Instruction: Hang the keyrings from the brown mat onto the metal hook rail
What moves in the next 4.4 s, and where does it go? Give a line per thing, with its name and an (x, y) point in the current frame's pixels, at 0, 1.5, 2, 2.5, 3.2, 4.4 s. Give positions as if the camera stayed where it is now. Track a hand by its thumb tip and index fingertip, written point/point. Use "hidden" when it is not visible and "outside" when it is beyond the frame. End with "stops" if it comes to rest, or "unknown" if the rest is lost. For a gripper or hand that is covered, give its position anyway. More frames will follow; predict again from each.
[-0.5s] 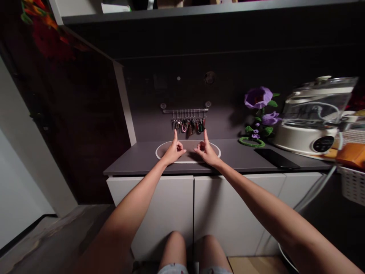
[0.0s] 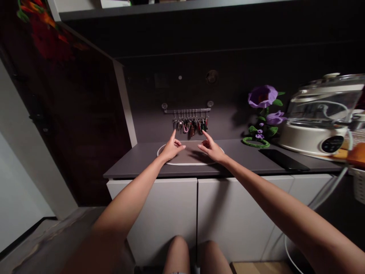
keyring with pink loop: (185, 127) (187, 123) (183, 131) (179, 141) (178, 151) (178, 151)
keyring bunch with red tag and dark strap: (203, 126) (198, 122) (197, 109) (191, 141) (201, 146) hidden
left hand: (185, 146)/(175, 130) (178, 117)/(185, 116) unknown
right hand: (199, 145)/(203, 130) (205, 118)/(206, 118) (200, 105)/(201, 106) (191, 130)/(188, 134) (201, 144)/(199, 142) (196, 130)/(195, 144)

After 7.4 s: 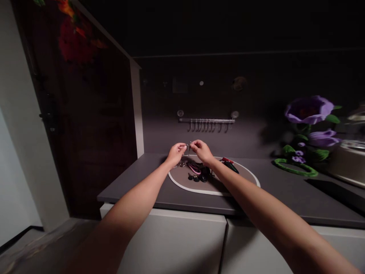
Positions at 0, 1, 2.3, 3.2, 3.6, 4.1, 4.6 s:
small keyring with dark key: (189, 148) (189, 134) stops
keyring with silver keys: hidden hidden hidden (183, 163) (184, 159) (186, 155) (187, 155)
left hand: (186, 147)/(187, 146) (183, 149)/(184, 153) (183, 155)/(185, 156) (184, 160)/(184, 162) (185, 154)/(185, 156) (186, 149)/(184, 150) (188, 150)/(186, 150)
right hand: (190, 144)/(192, 145) (191, 129)/(191, 129) (189, 153)/(188, 154) (189, 163)/(187, 163) (188, 161)/(187, 160) (187, 152)/(187, 152) (188, 150)/(190, 151)

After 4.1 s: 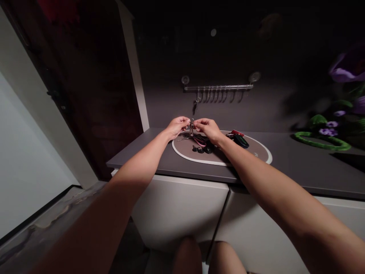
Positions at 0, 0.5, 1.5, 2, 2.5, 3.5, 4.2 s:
keyring with silver keys: (192, 127) (194, 127) (202, 106) stops
left hand: (192, 121)/(190, 122) (195, 121)/(192, 123) (193, 128)/(194, 130) (193, 128)/(194, 131) (191, 129)/(192, 131) (190, 130)/(192, 131) (192, 134)/(195, 134)
right hand: (193, 124)/(193, 124) (194, 122)/(196, 123) (207, 96)/(206, 99) (207, 97)/(205, 98) (205, 101)/(205, 103) (199, 126)/(198, 125) (199, 135)/(197, 134)

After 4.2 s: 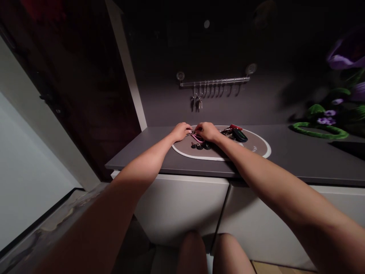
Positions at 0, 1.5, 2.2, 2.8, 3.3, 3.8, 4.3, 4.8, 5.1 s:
keyring with pink loop: (196, 137) (195, 125) (200, 124) (204, 102) (203, 103) (205, 105) stops
left hand: (191, 131)/(193, 131) (191, 113)/(190, 114) (193, 116)/(193, 118) (196, 123)/(197, 127) (196, 123)/(197, 127) (193, 123)/(194, 128) (193, 125)/(195, 128) (194, 131)/(196, 131) (193, 132)/(196, 132)
right hand: (197, 132)/(195, 131) (193, 116)/(195, 119) (201, 112)/(202, 114) (209, 93)/(208, 95) (208, 94)/(207, 95) (206, 95)/(206, 99) (205, 98)/(206, 101) (207, 108)/(207, 105) (208, 112)/(208, 107)

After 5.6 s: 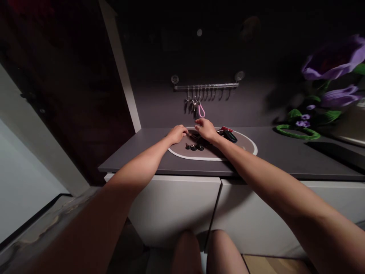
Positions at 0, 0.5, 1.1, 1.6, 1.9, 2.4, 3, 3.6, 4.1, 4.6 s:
keyring with brown strap: (192, 135) (190, 134) (188, 131) (184, 124) (179, 125) (184, 123) (187, 123) (195, 120) (203, 107) (201, 108)
left hand: (185, 134)/(189, 134) (186, 133)/(187, 134) (184, 125)/(186, 128) (179, 115)/(183, 118) (176, 111)/(179, 112) (183, 112)/(185, 113) (186, 113)/(188, 114) (190, 122)/(191, 123) (192, 126)/(191, 129) (191, 125)/(191, 129)
right hand: (195, 126)/(193, 122) (193, 130)/(190, 129) (190, 130)/(187, 127) (188, 125)/(186, 120) (188, 125)/(185, 118) (189, 119)/(187, 116) (189, 118)/(190, 118) (200, 111)/(201, 113) (208, 94)/(208, 96) unknown

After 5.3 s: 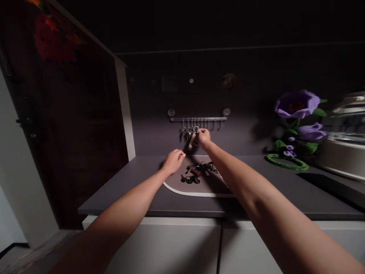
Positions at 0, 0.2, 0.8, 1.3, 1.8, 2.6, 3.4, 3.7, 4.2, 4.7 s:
keyring with black fob: (185, 180) (185, 180) (185, 180) (185, 180) (189, 177) (185, 170) (188, 172) (194, 165) (203, 144) (201, 133)
left hand: (184, 154)/(185, 158) (184, 155)/(184, 158) (190, 159)/(188, 160) (190, 174)/(188, 173) (188, 178)/(187, 176) (186, 161)/(183, 160) (188, 161)/(185, 160) (193, 157)/(190, 156) (188, 148)/(190, 152) (189, 152)/(190, 158)
right hand: (197, 129)/(197, 130) (197, 130)/(197, 131) (197, 142)/(196, 140) (193, 165)/(191, 164) (191, 167)/(190, 168) (189, 166)/(186, 164) (188, 164)/(187, 165) (194, 158)/(193, 159) (201, 135)/(201, 138) (201, 124)/(199, 128)

